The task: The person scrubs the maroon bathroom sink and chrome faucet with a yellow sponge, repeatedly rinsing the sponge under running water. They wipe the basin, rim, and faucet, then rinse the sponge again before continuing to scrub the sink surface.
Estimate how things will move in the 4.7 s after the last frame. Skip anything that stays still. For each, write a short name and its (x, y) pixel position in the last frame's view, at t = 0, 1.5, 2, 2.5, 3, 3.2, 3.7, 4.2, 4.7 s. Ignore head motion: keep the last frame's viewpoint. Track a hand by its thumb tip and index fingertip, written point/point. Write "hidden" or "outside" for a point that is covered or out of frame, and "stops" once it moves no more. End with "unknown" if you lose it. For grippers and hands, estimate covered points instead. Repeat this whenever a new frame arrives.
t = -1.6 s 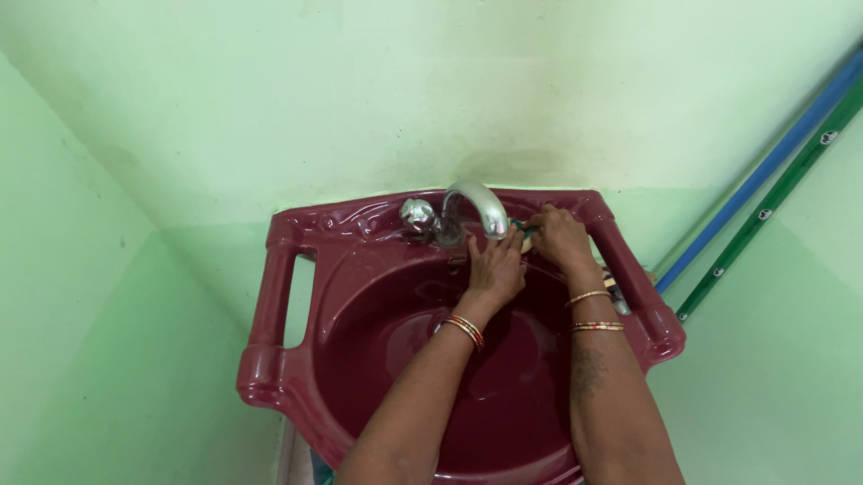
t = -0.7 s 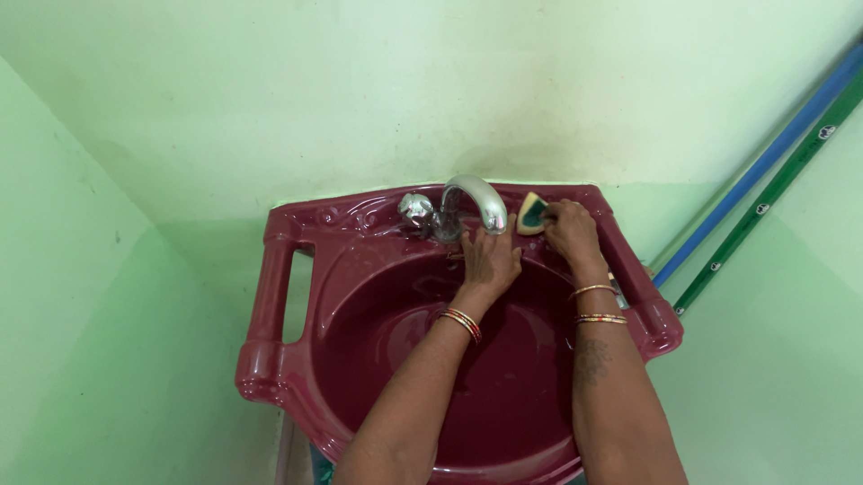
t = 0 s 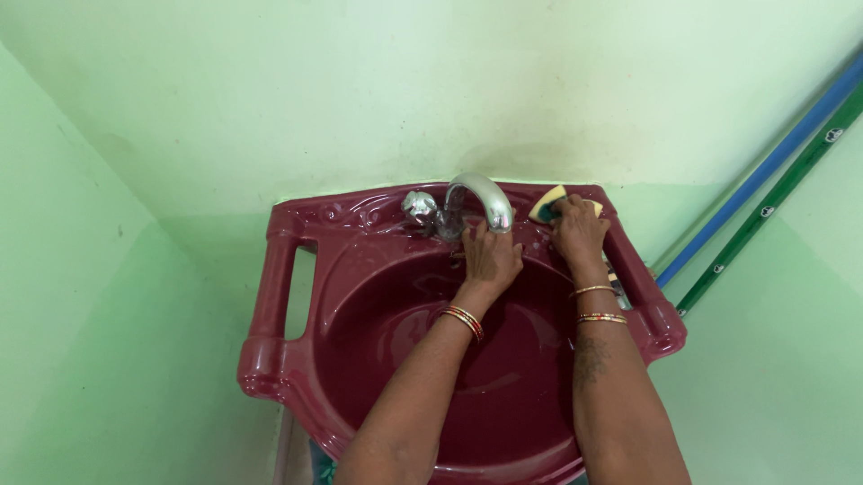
yellow sponge with green scouring side: (552, 205) (532, 225) (551, 247) (527, 221) (550, 260) (522, 253) (487, 249) (476, 269) (459, 268)
left hand: (520, 246)/(510, 208) (514, 253)/(523, 228) (524, 261)/(527, 253) (512, 258)/(517, 229) (525, 241)/(511, 240) (494, 220)/(481, 225) (410, 198)/(388, 196) (424, 199)/(400, 193) (425, 191)/(395, 200)
right hand: (555, 221)/(554, 210) (538, 234)/(539, 227) (546, 254)/(549, 245) (531, 238)/(529, 222) (534, 244)/(529, 235) (512, 241)/(507, 242) (489, 216)/(482, 224) (456, 264)/(459, 249) (438, 255)/(439, 240)

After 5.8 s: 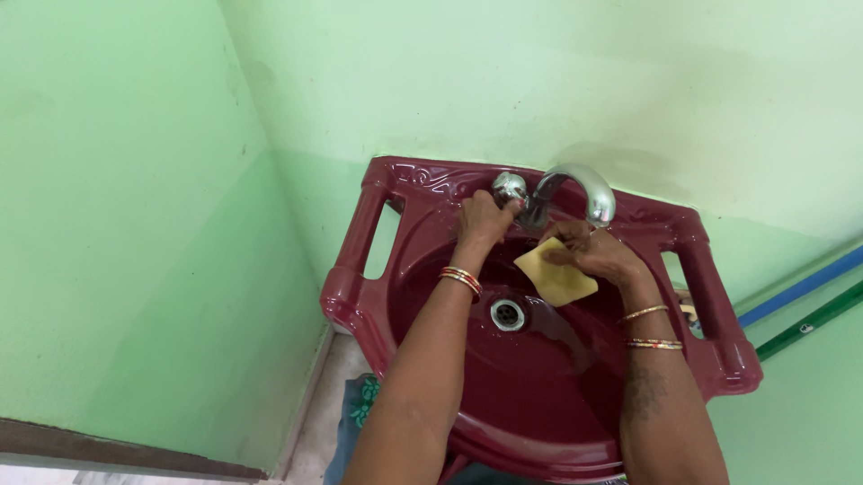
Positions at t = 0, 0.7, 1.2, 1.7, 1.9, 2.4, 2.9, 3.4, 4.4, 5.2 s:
yellow sponge with green scouring side: (556, 273) (561, 269) (568, 277) (566, 269) (566, 272) (569, 291) (563, 279) (562, 277) (560, 306) (586, 248)
left hand: (531, 204)/(504, 222) (549, 260)/(557, 245) (560, 237)/(546, 212) (546, 276)/(546, 245) (547, 289)/(547, 253) (552, 302)/(561, 265) (556, 302)/(568, 275) (574, 295)/(572, 285) (581, 305)/(578, 294) (590, 267)/(588, 260)
right hand: (543, 259)/(543, 248) (554, 262)/(559, 239) (564, 260)/(548, 213) (550, 251)/(548, 239) (544, 250)/(540, 245) (543, 226)/(556, 255) (562, 223)/(557, 253) (564, 231)/(558, 245) (547, 243)/(546, 240) (558, 236)/(564, 224)

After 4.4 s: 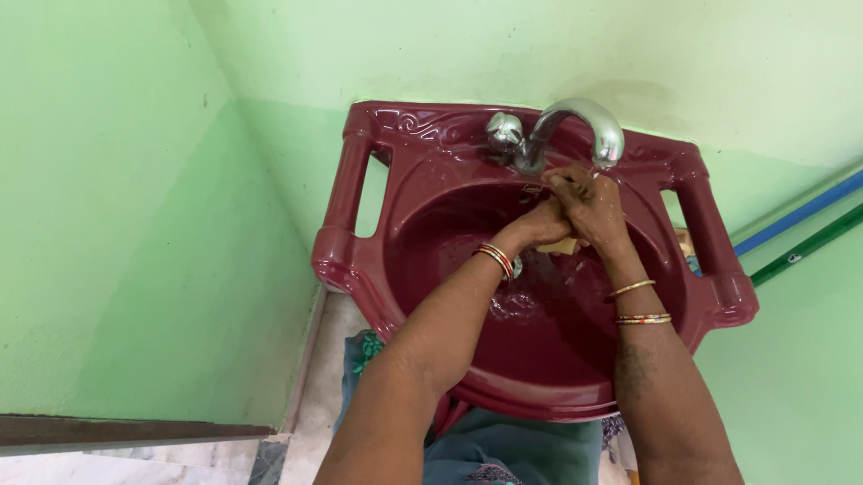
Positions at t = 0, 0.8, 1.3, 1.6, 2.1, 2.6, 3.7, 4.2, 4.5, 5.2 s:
yellow sponge with green scouring side: (561, 242) (589, 180) (557, 212) (563, 209) (587, 211) (586, 207) (579, 189) (575, 184) (575, 186) (565, 195)
left hand: (582, 240)/(578, 230) (591, 201)/(589, 194) (566, 231)/(572, 218) (569, 234)/(578, 202) (590, 210)/(578, 207) (580, 212)/(578, 209) (576, 206)/(575, 195) (562, 201)/(569, 178) (561, 203)/(557, 191) (539, 177)/(550, 180)
right hand: (548, 177)/(546, 174) (561, 169)/(566, 155) (546, 180)/(543, 173) (573, 166)/(565, 175) (606, 161)/(600, 180) (613, 146)/(592, 168) (584, 149)/(600, 140) (583, 157)/(579, 133) (573, 159)/(574, 137) (548, 182)/(541, 175)

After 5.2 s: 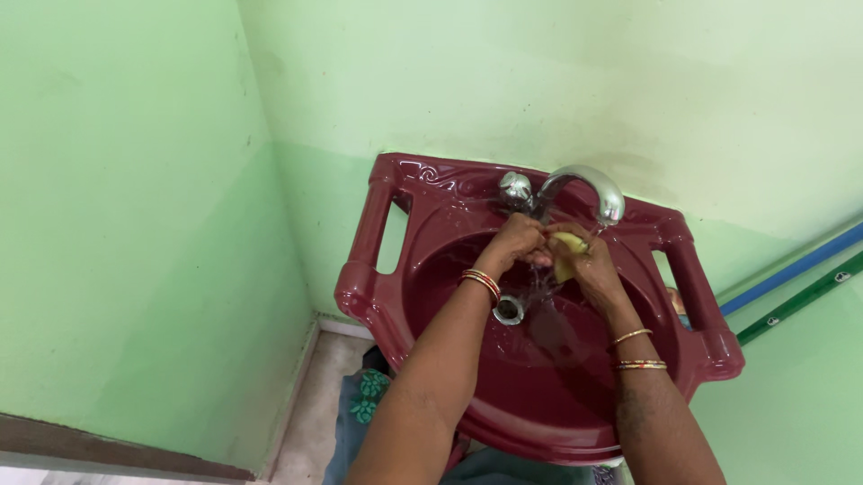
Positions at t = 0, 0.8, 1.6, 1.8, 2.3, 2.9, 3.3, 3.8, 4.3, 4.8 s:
yellow sponge with green scouring side: (566, 253) (545, 249) (545, 124) (556, 109) (541, 130) (523, 153) (555, 246) (552, 248) (542, 253) (535, 257)
left hand: (541, 236)/(552, 239) (528, 207)/(530, 217) (493, 177)/(493, 177) (494, 180)/(494, 179) (499, 181)/(492, 177) stops
right hand: (552, 241)/(545, 234) (532, 265)/(541, 226) (532, 133)/(534, 123) (524, 121)/(555, 125) (515, 97)/(539, 136) (496, 156)/(525, 162) (536, 238)/(556, 230) (576, 210)/(555, 215) (573, 212)/(534, 223) (516, 262)/(523, 230)

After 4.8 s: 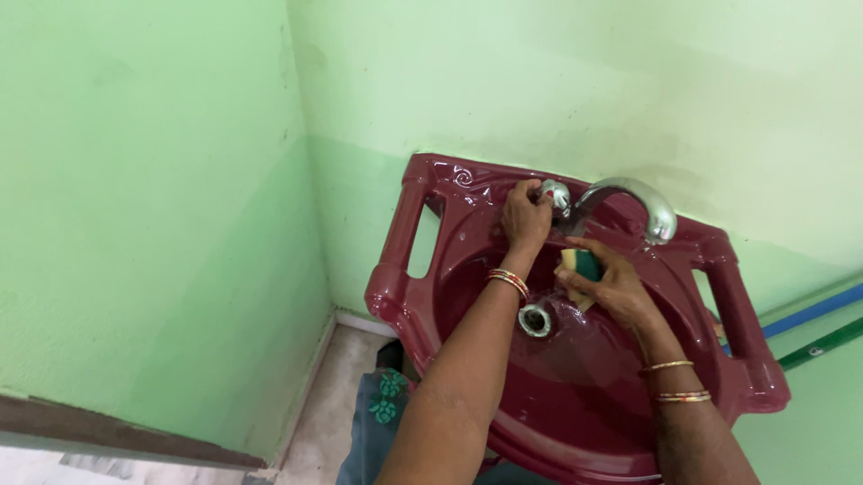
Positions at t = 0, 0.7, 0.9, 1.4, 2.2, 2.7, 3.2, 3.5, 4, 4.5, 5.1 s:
yellow sponge with green scouring side: (580, 272) (584, 172) (580, 150) (588, 198) (600, 272) (600, 265) (600, 273) (601, 273) (604, 275) (696, 232) (669, 167)
left hand: (547, 196)/(538, 185) (539, 191)/(541, 184) (539, 193)/(540, 181) (548, 188)/(546, 175) (550, 195)/(550, 177) (551, 197)/(547, 178) (552, 199)/(548, 179) (553, 198)/(548, 179) (565, 202)/(543, 178) stops
right hand: (560, 276)/(568, 243) (566, 165)/(560, 147) (553, 139)/(558, 140) (558, 104)/(556, 147) (615, 235)/(599, 247) (650, 231)/(602, 235) (611, 244)/(597, 244) (612, 247)/(605, 246) (625, 244)/(606, 249) (713, 198)/(696, 201) (641, 155)/(661, 158)

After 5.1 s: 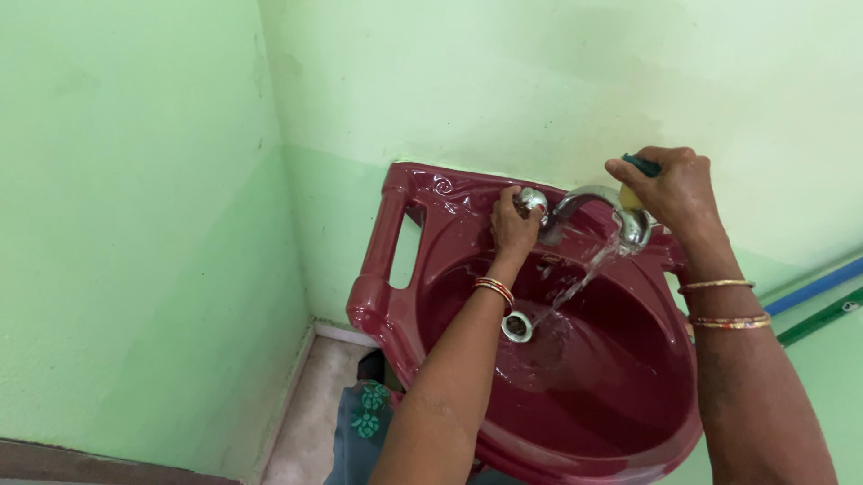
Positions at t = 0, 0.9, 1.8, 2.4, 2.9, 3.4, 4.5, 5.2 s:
yellow sponge with green scouring side: (635, 179) (654, 170) (570, 279) (565, 286) (576, 284) (574, 288) (572, 289) (581, 283)
right hand: (609, 167)/(628, 171) (659, 140)/(655, 151) (599, 240)/(559, 253) (562, 268)/(559, 268) (588, 251)/(573, 265) (579, 258)/(567, 270) (569, 264)/(567, 267) (573, 266)/(574, 264)

